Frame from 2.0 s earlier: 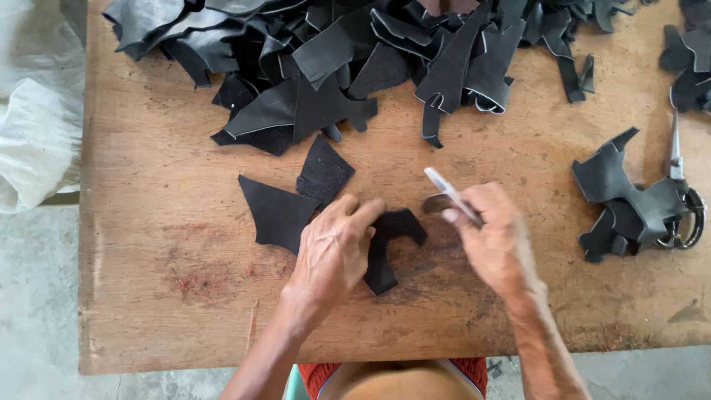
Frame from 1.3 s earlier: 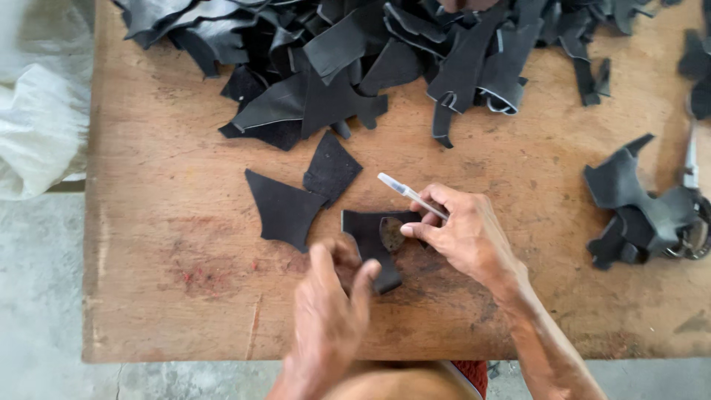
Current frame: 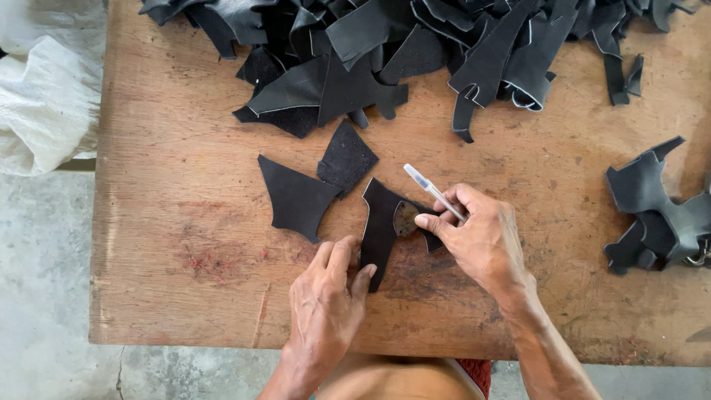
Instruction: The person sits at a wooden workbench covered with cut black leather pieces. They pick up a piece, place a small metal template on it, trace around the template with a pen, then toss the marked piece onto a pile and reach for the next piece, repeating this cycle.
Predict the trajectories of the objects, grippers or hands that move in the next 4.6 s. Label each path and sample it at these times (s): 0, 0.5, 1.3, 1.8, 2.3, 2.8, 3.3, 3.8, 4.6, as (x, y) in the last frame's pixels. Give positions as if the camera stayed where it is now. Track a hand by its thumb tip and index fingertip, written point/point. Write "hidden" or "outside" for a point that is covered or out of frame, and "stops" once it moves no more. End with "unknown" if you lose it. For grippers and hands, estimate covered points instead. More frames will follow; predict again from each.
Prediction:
white pen: (435, 193) (436, 204) (417, 198) (417, 200) (422, 202) (421, 194) (438, 188) (437, 194) (456, 197)
three-pronged black leather piece: (387, 222) (390, 223) (391, 225) (386, 230) (387, 230) (400, 211) (407, 198) (409, 205) (412, 206)
four-sided black suede scrap: (347, 159) (347, 159) (347, 159) (347, 159) (347, 159) (349, 146) (359, 128) (358, 135) (358, 135)
left hand: (370, 268)/(356, 242) (371, 269)/(355, 232) (374, 257)/(374, 235) (361, 268)/(334, 245) (376, 273)/(356, 258) (350, 198)/(365, 197) (364, 198)/(384, 187) (374, 243)/(396, 226) (395, 239)/(402, 224)
right hand: (422, 220)/(439, 213) (430, 232)/(445, 230) (409, 218)/(430, 217) (408, 217)/(427, 219) (413, 223)/(429, 218) (415, 227)/(424, 186) (421, 223)/(439, 203) (425, 231)/(443, 217) (450, 223)/(450, 215)

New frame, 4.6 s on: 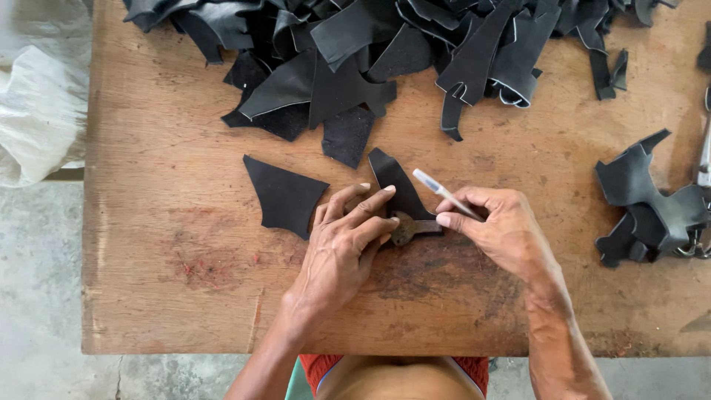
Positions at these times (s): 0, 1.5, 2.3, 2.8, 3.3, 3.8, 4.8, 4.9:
white pen: (448, 196) (448, 206) (474, 191) (428, 231) (432, 243) (447, 250) (427, 249) (421, 244)
small metal template: (408, 228) (404, 228) (438, 195) (390, 239) (394, 263) (397, 264) (389, 262) (389, 262)
three-pronged black leather piece: (403, 206) (403, 206) (400, 225) (388, 229) (375, 261) (376, 261) (368, 265) (369, 265)
left hand: (387, 239)/(394, 224) (382, 226)/(401, 154) (372, 205)/(375, 198) (367, 238)/(367, 226) (366, 273)/(364, 263) (380, 273)/(384, 252) (366, 295)/(353, 256) (370, 295)/(352, 265)
right hand: (442, 221)/(442, 213) (431, 237)/(436, 223) (459, 217)/(468, 210) (411, 254)/(417, 253) (421, 270)/(424, 265) (431, 272)/(430, 256) (420, 273)/(427, 248) (418, 269)/(429, 251)

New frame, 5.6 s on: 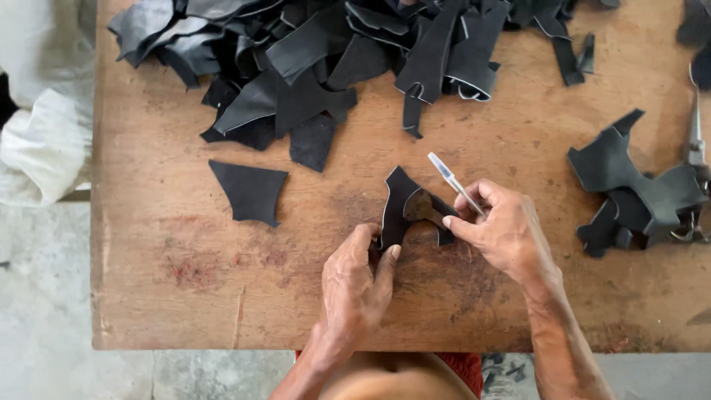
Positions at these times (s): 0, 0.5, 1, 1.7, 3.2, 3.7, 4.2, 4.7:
white pen: (457, 186) (462, 180) (468, 184) (468, 200) (454, 211) (466, 194) (451, 225) (458, 226)
left hand: (395, 250)/(382, 237) (391, 245)/(371, 263) (383, 254)/(405, 221) (384, 259)/(402, 222) (385, 257)/(404, 226) (382, 257)/(403, 227) (381, 260)/(402, 228) (380, 261)/(397, 209)
right hand: (448, 221)/(460, 209) (448, 222)/(459, 211) (451, 227)/(461, 215) (448, 230)/(444, 206) (454, 225)/(443, 211) (455, 217)/(439, 200) (449, 229)/(434, 211) (448, 233)/(433, 213)

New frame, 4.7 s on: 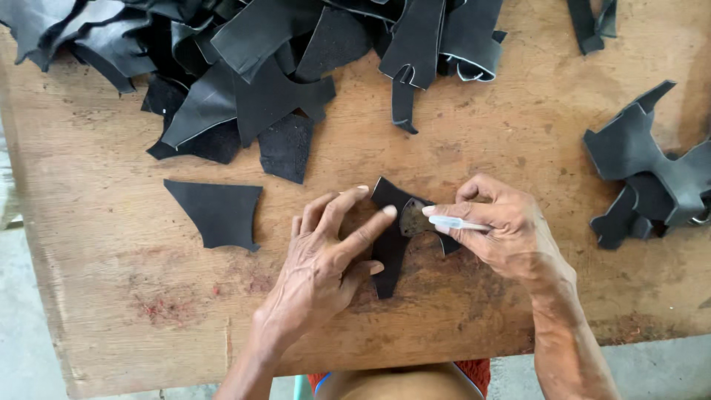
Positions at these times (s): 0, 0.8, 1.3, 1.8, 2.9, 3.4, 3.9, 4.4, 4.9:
white pen: (459, 223) (456, 217) (453, 216) (459, 207) (457, 203) (456, 202) (455, 202) (572, 168) (501, 203)
three-pronged black leather piece: (392, 222) (392, 222) (399, 218) (399, 218) (399, 213) (397, 214) (397, 214) (395, 208) (398, 219)
left hand: (376, 270)/(391, 215) (373, 268)/(386, 227) (398, 236)/(405, 211) (397, 238)/(403, 211) (392, 244)/(419, 218) (393, 246)/(414, 218) (388, 246)/(411, 219) (403, 261)/(423, 214) (454, 267)/(442, 214)
right hand: (448, 230)/(431, 210) (445, 227)/(432, 208) (443, 228)/(435, 209) (449, 233)/(439, 206) (448, 234)/(438, 204) (447, 234)/(437, 204) (446, 234)/(436, 204) (538, 182)/(505, 182) (451, 204)/(446, 192)

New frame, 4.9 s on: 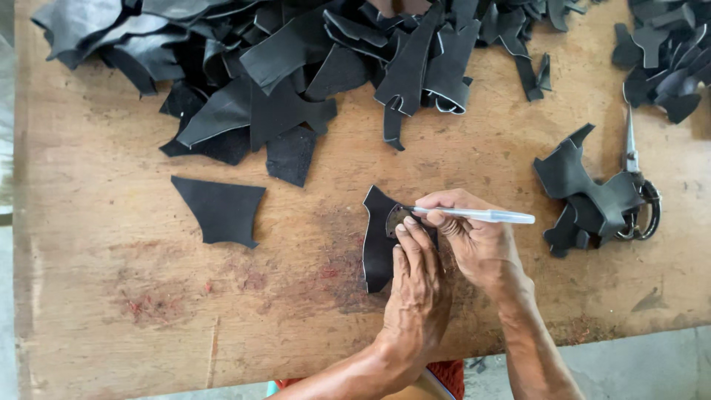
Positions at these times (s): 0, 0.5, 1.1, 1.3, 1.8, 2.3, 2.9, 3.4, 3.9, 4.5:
white pen: (471, 214) (460, 218) (452, 226) (449, 231) (447, 234) (446, 228) (458, 210) (471, 219) (474, 219) (463, 208)
left hand: (431, 275)/(422, 226) (432, 282)/(418, 232) (442, 295)/(435, 250) (446, 301)/(439, 257) (447, 305)/(442, 256) (445, 299)/(438, 256) (420, 287)/(418, 238) (412, 290)/(412, 242) (414, 291)/(416, 242) (428, 293)/(414, 253)
right hand: (430, 215)/(425, 206) (420, 214)/(418, 206) (415, 238)/(410, 225) (412, 241)/(409, 229) (410, 239)/(404, 226) (403, 229)/(403, 220) (415, 210)/(413, 200) (425, 215)/(419, 206) (428, 218)/(424, 210) (418, 208)/(415, 202)

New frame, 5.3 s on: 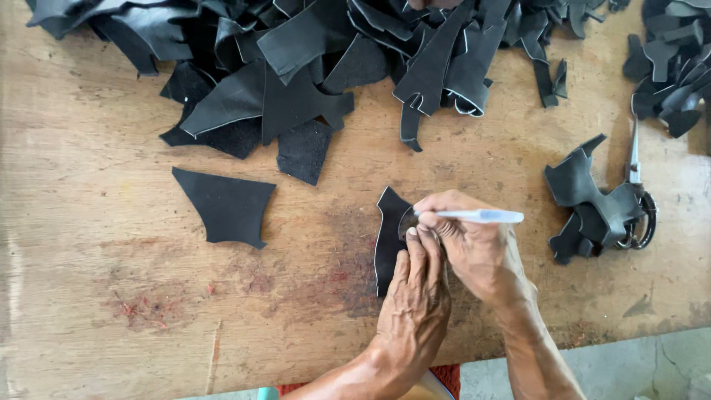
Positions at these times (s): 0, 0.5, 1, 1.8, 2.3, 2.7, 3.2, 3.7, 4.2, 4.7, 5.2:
white pen: (469, 214) (486, 222) (483, 221) (500, 248) (503, 247) (506, 248) (504, 249) (490, 253) (491, 257) (486, 248) (476, 251)
small metal template: (410, 224) (411, 223) (410, 223) (406, 224) (407, 224) (407, 221) (429, 237) hidden hidden hidden hidden
three-pronged black leather piece: (392, 231) (390, 229) (389, 229) (387, 227) (386, 226) (387, 217) (392, 239) (389, 243) stops
left hand: (432, 297)/(426, 248) (430, 292)/(425, 244) (432, 289)/(424, 247) (412, 290)/(421, 235) (411, 286)/(423, 234) (395, 260)/(425, 237) (420, 242)/(432, 237) (404, 232)/(428, 236) (403, 234)/(431, 232) (400, 234)/(428, 230) (410, 234)/(424, 232)
right hand: (425, 218)/(422, 210) (436, 215)/(433, 204) (437, 218)/(434, 206) (449, 240)/(447, 228) (449, 240)/(445, 228) (463, 245)/(459, 236) (460, 241)/(458, 236) (452, 251)/(449, 243) (444, 253)/(447, 241) (440, 244)/(441, 235) (424, 252)/(424, 243)

